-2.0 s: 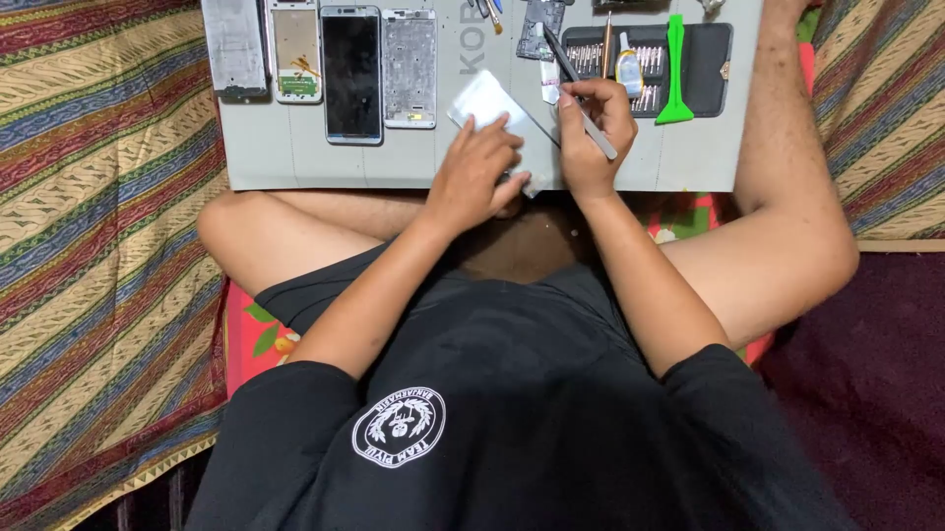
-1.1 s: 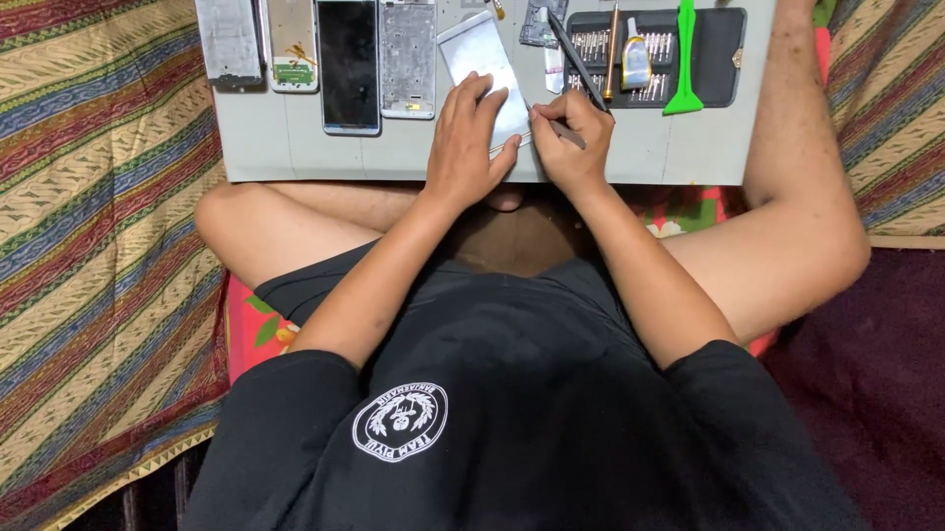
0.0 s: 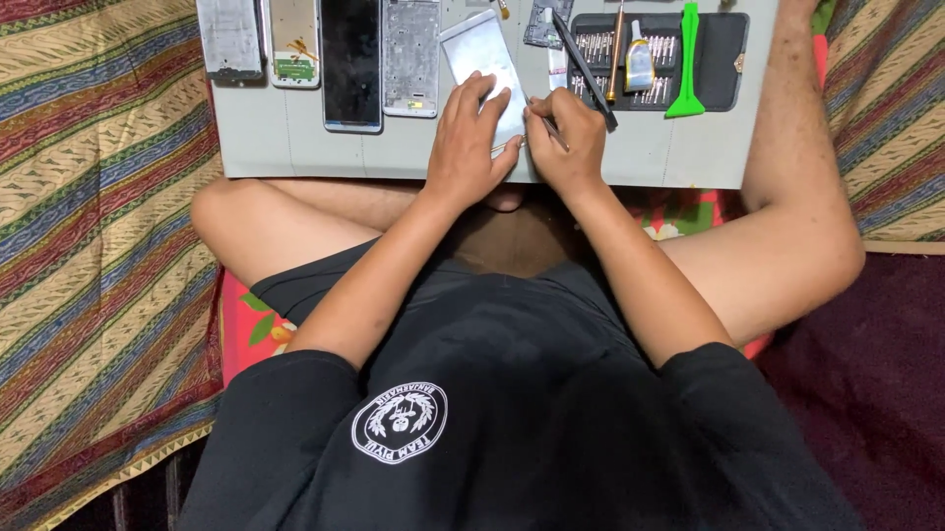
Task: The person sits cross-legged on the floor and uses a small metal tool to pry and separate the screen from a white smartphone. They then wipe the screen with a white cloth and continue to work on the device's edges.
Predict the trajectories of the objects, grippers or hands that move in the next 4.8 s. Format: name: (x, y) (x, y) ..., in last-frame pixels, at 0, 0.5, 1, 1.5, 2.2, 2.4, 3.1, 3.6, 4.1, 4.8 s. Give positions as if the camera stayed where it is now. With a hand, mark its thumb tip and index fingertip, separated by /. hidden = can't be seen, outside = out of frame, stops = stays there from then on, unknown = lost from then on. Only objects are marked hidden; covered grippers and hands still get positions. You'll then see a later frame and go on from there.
clear phone screen glass: (484, 80) (485, 81) (488, 83) (494, 93) stops
metal tweezers: (549, 128) (541, 119) (539, 111) (556, 116) (558, 114) (558, 116) (562, 112) (563, 108) (567, 107) (553, 133)
black pry stick: (585, 71) (585, 71) (585, 71) (585, 71) (585, 71) (585, 71) (577, 66) (561, 76) (556, 88) (543, 90)
left hand: (515, 137)/(506, 92) (514, 143)/(507, 96) (515, 144)/(508, 100) (509, 141)/(501, 124) (513, 140)/(495, 129) (510, 138)/(496, 128) (508, 139)/(495, 130) (510, 139)/(495, 130) (509, 140)/(495, 127) (511, 141)/(498, 122)
right hand: (534, 112)/(541, 121) (526, 97)/(531, 106) (523, 92)/(531, 102) (532, 112)/(545, 119) (531, 114)/(541, 116) (531, 117)/(542, 117) (536, 116)/(546, 114) (536, 110)/(546, 107) (543, 98)/(551, 93) (539, 109)/(539, 102)

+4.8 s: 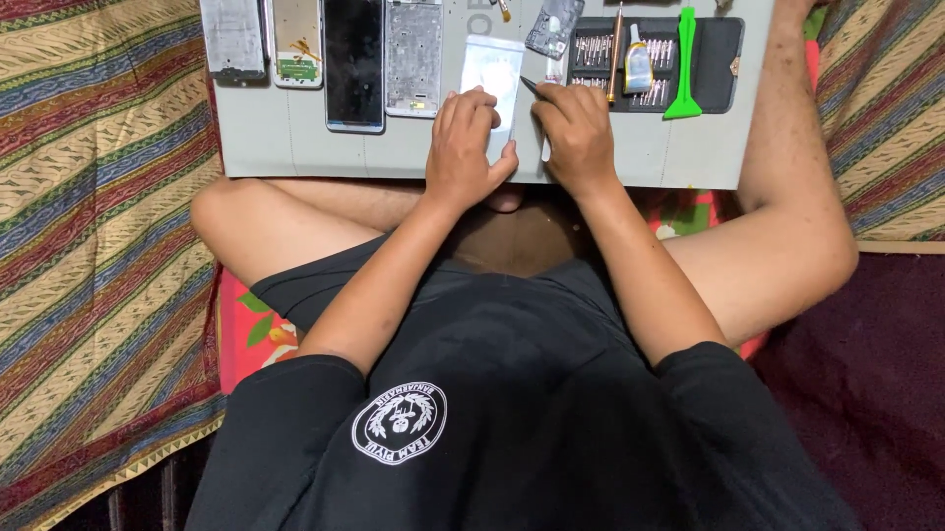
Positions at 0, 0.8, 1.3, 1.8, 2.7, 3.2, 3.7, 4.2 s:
metal tweezers: (549, 136) (655, 88) (558, 102) (549, 108) (552, 112) (536, 113) stops
black pry stick: (540, 93) (663, 63) (652, 85) stops
right hand: (536, 112)/(536, 105) (662, 61)/(656, 50) (535, 106)/(546, 93) (534, 111)/(539, 115) (553, 109)/(556, 102) (537, 116)/(538, 100) (545, 115)/(545, 111) (543, 112)/(537, 107)

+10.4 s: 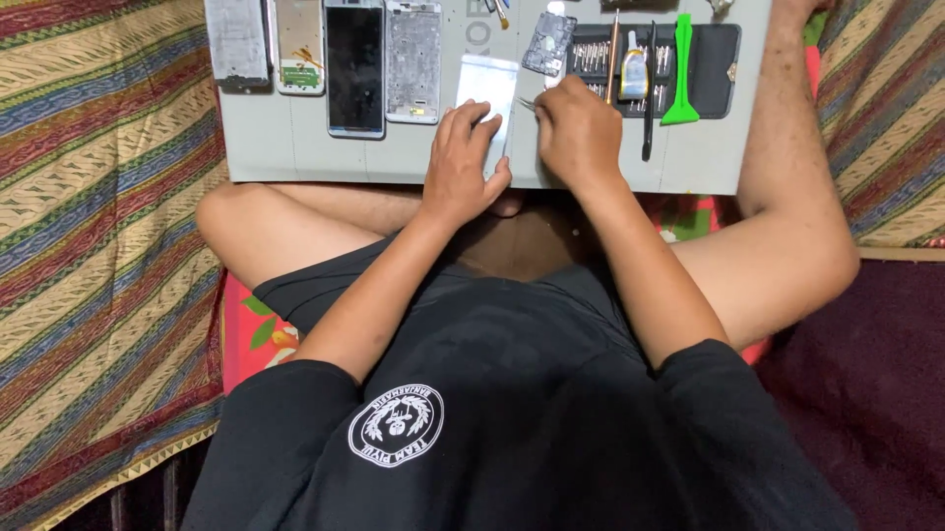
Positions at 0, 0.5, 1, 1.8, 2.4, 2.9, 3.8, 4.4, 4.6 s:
clear phone screen glass: (480, 118) (483, 124) (488, 129) (502, 120) (488, 105) (487, 106) (485, 114) (482, 112) (485, 120)
metal tweezers: (537, 109) (564, 97) (541, 113) (558, 78) (544, 111) (545, 113) (548, 125) (553, 122) (555, 121)
left hand: (502, 160)/(496, 118) (501, 186)/(498, 119) (515, 188)/(502, 123) (502, 132)/(484, 83) (491, 106)/(504, 87) (490, 107)/(504, 90) (488, 109)/(503, 91) (486, 107)/(500, 89) (490, 117)/(483, 86)
right hand: (548, 110)/(543, 107) (559, 100)/(552, 87) (526, 125)/(524, 129) (542, 82)/(531, 89) (543, 80)/(523, 79) (540, 84)/(527, 91) (532, 96)/(516, 80) (532, 111)/(516, 101) (557, 106)/(547, 67)

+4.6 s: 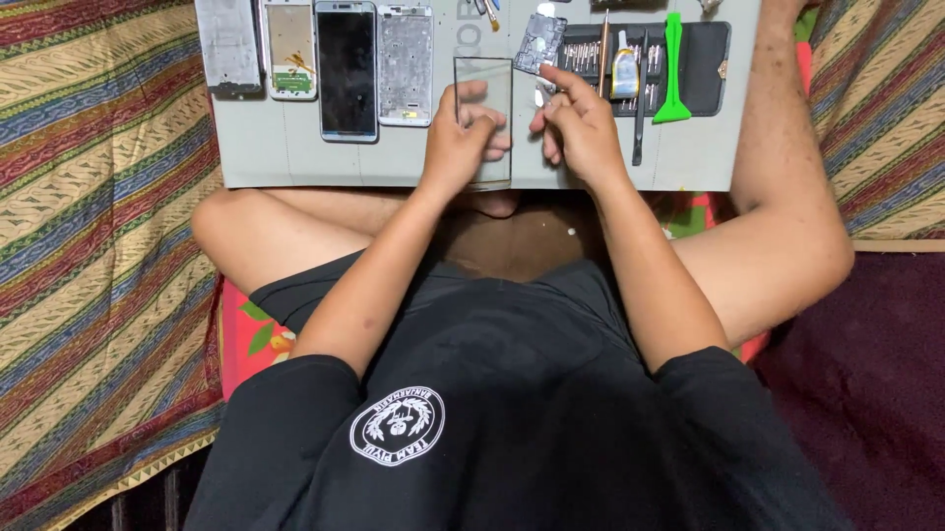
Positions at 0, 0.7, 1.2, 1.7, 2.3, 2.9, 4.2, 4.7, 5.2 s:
metal tweezers: (552, 124) (562, 111) (568, 107) (556, 117) (551, 118) (556, 109) (558, 98) stops
left hand: (488, 121)/(481, 89) (494, 122)/(484, 77) (485, 110)/(461, 91) (504, 134)/(493, 97) stops
right hand: (554, 109)/(544, 70) (556, 125)/(551, 80) (541, 104)/(547, 81) (536, 120)/(540, 116) (532, 119)/(536, 118) (536, 115)/(537, 110) stops

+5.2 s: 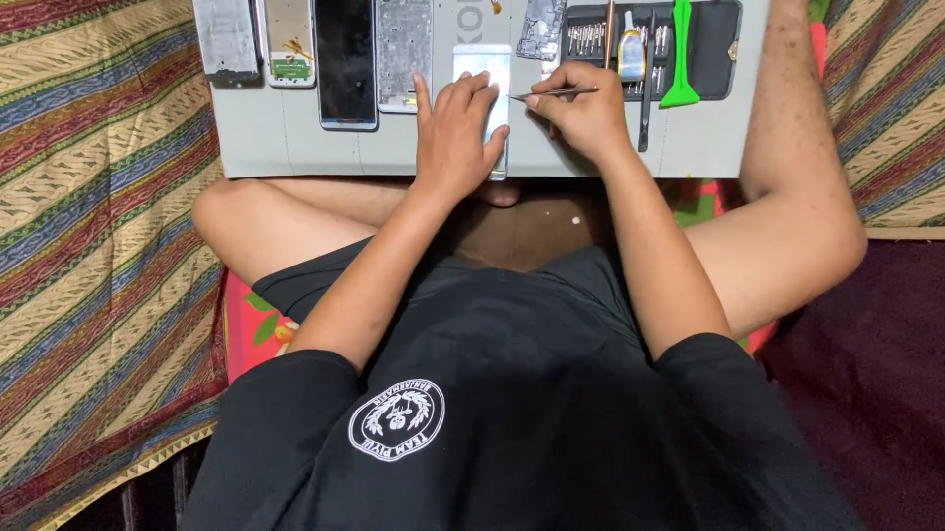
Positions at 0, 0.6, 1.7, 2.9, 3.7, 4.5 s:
metal tweezers: (557, 91) (559, 87) (557, 84) (548, 107) (544, 123) (540, 142)
right hand: (533, 102)/(539, 98) (535, 95)/(539, 85) (538, 85)/(539, 79) (533, 104)/(535, 101) (530, 115)/(529, 114) (527, 128)/(526, 126)

